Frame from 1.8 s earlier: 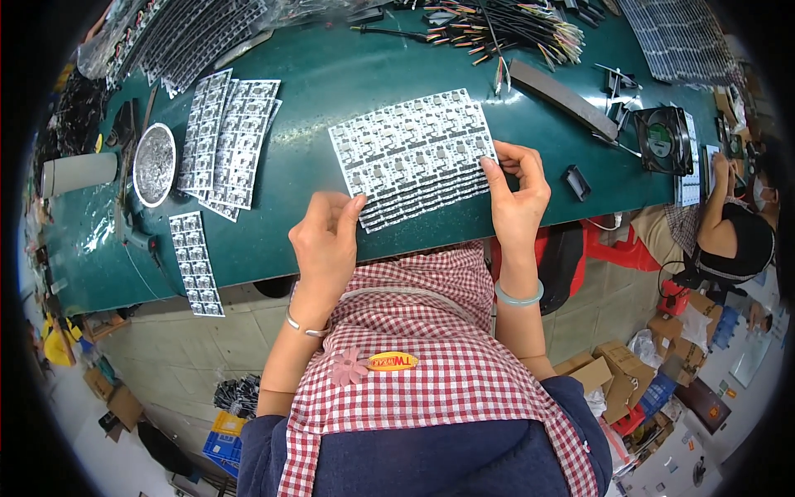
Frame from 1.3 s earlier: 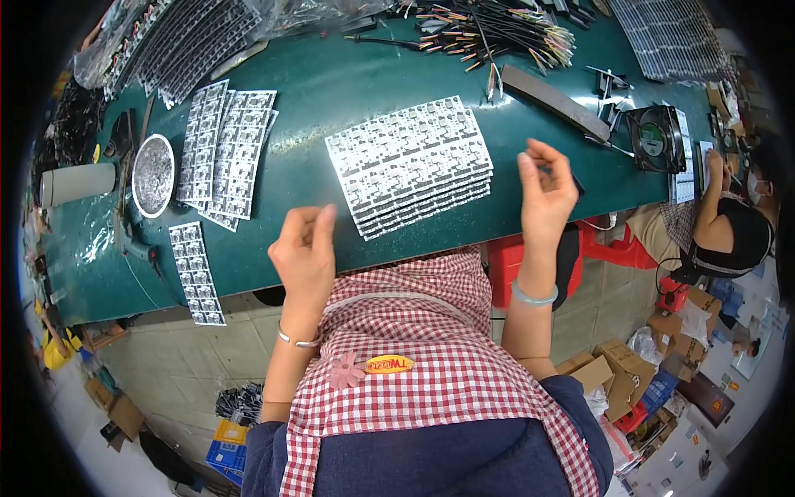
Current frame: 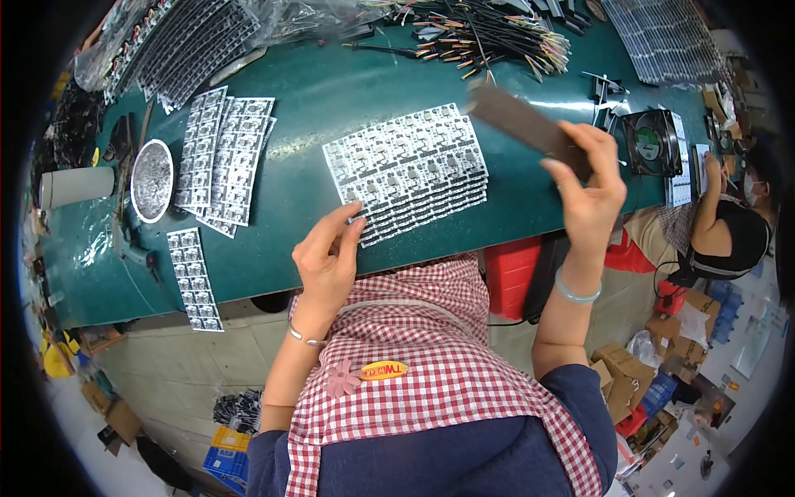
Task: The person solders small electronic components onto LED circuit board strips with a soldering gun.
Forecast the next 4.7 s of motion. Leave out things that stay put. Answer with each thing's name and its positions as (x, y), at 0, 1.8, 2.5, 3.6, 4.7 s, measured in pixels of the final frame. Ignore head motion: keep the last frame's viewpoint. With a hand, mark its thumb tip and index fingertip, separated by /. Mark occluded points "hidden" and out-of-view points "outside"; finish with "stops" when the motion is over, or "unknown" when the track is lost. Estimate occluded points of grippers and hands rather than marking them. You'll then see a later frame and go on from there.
gray metal bar: (532, 130) (410, 174) stops
left hand: (359, 222)/(356, 206) (357, 219)/(322, 182) (354, 241)/(341, 242) (356, 239)/(342, 243) (355, 231)/(340, 233)
right hand: (549, 162)/(564, 128) (485, 175)/(494, 151) (480, 183)/(485, 168) (474, 198)/(484, 167) (479, 185)/(485, 165)

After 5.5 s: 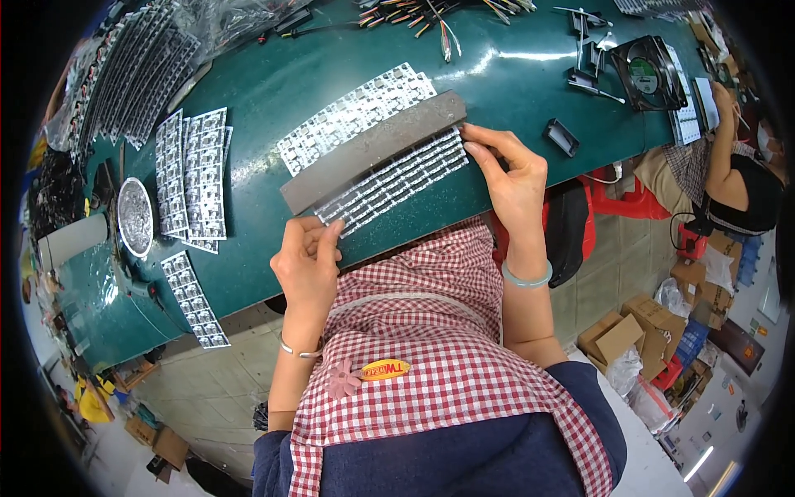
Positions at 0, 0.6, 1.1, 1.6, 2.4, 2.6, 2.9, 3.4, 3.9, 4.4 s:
narrow white circuit board strip: (194, 301) (194, 301) (194, 301) (194, 301) (194, 301) (194, 301) (194, 301) (202, 293) (207, 289) (192, 182)
left hand: (335, 222)/(322, 227) (343, 225)/(325, 230) (341, 224)/(325, 228) (341, 223)/(325, 227) (341, 227)/(327, 232) (342, 226)/(328, 230) (335, 233)/(322, 231) (212, 331)/(201, 337) (226, 335)/(218, 320) (179, 240)/(198, 246)
right hand: (468, 147)/(468, 128) (464, 161)/(466, 135) (459, 162)/(469, 129) (462, 160)/(471, 127) (464, 163)/(469, 137) (466, 162)/(471, 137) (474, 157)/(485, 123) (472, 154)/(468, 131) (480, 164)/(478, 147) (511, 94)/(521, 67)

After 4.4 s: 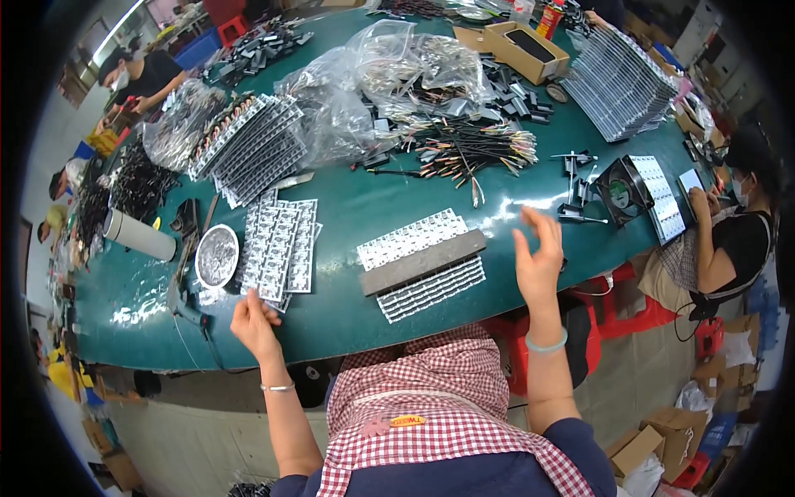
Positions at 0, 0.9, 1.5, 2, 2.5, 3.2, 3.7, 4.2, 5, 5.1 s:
green soldering gun: (184, 304) (176, 300) (157, 358) (220, 320) (246, 322) (359, 311) (441, 286) (439, 282) (404, 297) (410, 293)
short black cable with colored wire ends: hidden hidden (483, 149) (513, 250) (518, 259) (505, 282) (478, 318) (475, 315) (480, 306) (472, 311)
left hand: (246, 293)/(259, 305) (190, 307)/(182, 324) (175, 352)/(171, 343) (241, 345)/(241, 319) (268, 347)/(264, 319) (396, 334)/(380, 302) (470, 318)/(464, 288) (468, 313)/(464, 288) (438, 325)/(426, 297) (443, 318)/(433, 293)
right hand: (515, 229)/(522, 208) (494, 135)/(482, 117) (499, 161)/(477, 139) (521, 269)/(525, 251) (524, 270)/(528, 261) (500, 287)/(495, 273) (479, 321)/(479, 318) (478, 319)/(477, 317) (483, 307)/(483, 306) (476, 313)/(476, 313)

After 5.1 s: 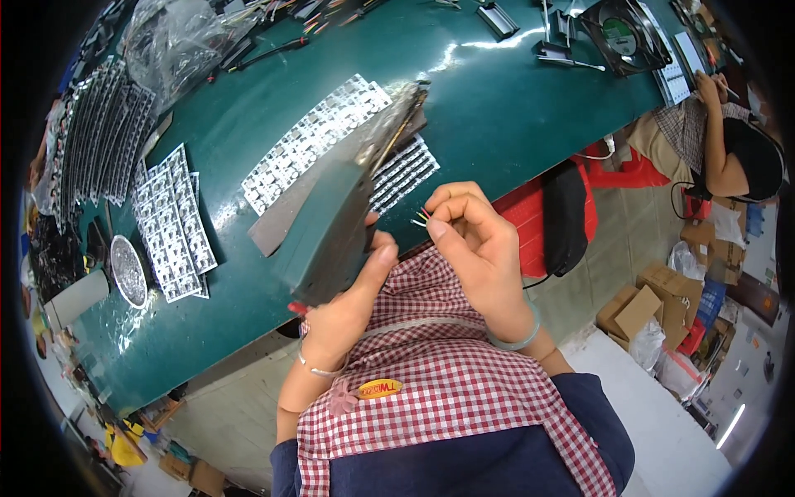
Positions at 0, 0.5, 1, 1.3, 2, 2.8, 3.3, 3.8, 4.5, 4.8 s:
green soldering gun: (327, 231) (349, 212) (303, 320) (315, 321) (331, 309) (322, 326) (328, 313) (335, 304) (334, 301) (337, 298)
short black cable with colored wire ends: (430, 222) (422, 228) (435, 195) (441, 190) (436, 189) (435, 187) stops
left hand: (389, 248)/(365, 210) (412, 236)/(396, 197) (345, 306)/(331, 293) (349, 316)/(337, 300) (359, 307)/(349, 292) (351, 310)/(344, 301) (354, 306)/(348, 287) (357, 300)/(352, 286) stops
right hand: (436, 223)/(436, 223) (427, 232)/(426, 229) (437, 198)/(445, 195) (440, 194)/(449, 190) stops

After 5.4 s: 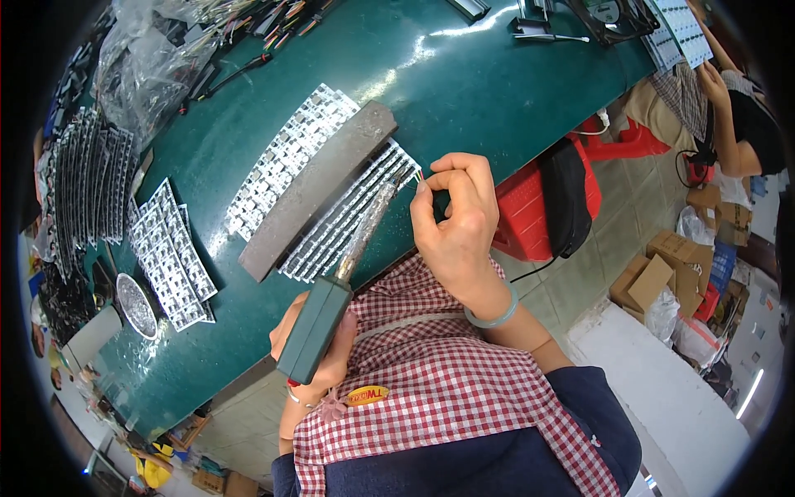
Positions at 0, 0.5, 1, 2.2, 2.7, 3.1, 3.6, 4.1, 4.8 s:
green soldering gun: (316, 328) (313, 329) (325, 319) (317, 333) (314, 329) (327, 314) (335, 305) (238, 373) (169, 399)
short black cable with colored wire ends: (424, 183) (421, 184) (419, 183) (419, 183) (423, 185) (421, 183) (423, 182) (422, 182) (410, 196)
left hand: (344, 317)/(335, 303) (346, 315)/(333, 300) (351, 313)/(339, 293) (347, 316)/(338, 307) (343, 318)/(332, 301) (354, 308)/(341, 288) (357, 305)/(347, 295) (273, 345)/(248, 328) (178, 376)/(172, 375)
right hand: (426, 190)/(435, 186) (424, 191)/(432, 186) (429, 187)/(436, 188) (426, 189)/(434, 191) (431, 184)/(438, 184) (433, 183)/(437, 183) (432, 183)/(437, 186) (432, 180)/(437, 183) (441, 162)/(444, 162)

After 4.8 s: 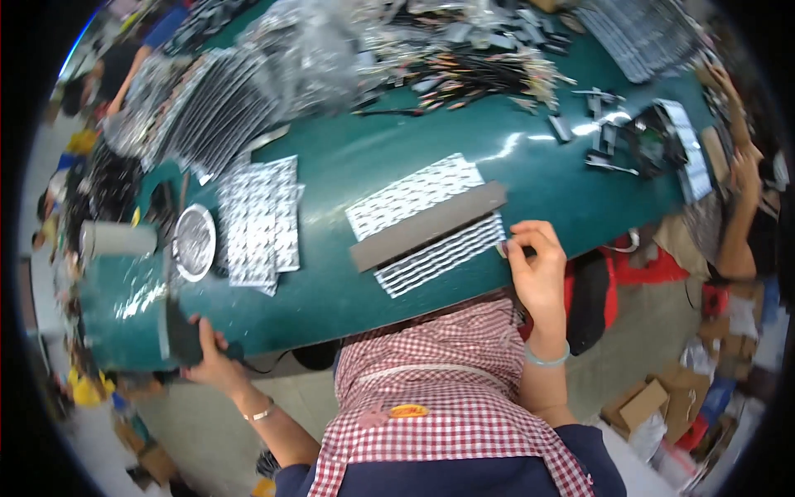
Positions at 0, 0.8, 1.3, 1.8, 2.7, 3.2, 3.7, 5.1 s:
green soldering gun: (178, 333) (234, 337) (314, 339) (368, 335) (379, 336) (381, 336) (387, 333) (366, 341)
short black cable with colored wire ends: hidden (455, 45) (509, 255) (497, 260) stops
left hand: (201, 318)/(194, 315) (263, 319)/(244, 307) (344, 331)/(321, 306) (394, 339)/(389, 323) (400, 341)/(398, 324) (401, 339)/(400, 325) (406, 336)/(405, 323) (390, 344)/(388, 326)
right hand: (518, 242)/(519, 243) (453, 45)/(457, 39) (502, 250)/(508, 247) (497, 261)/(502, 260) (494, 260)/(502, 259) (494, 260)/(503, 258) (496, 258)/(503, 258) (492, 263)/(498, 262)

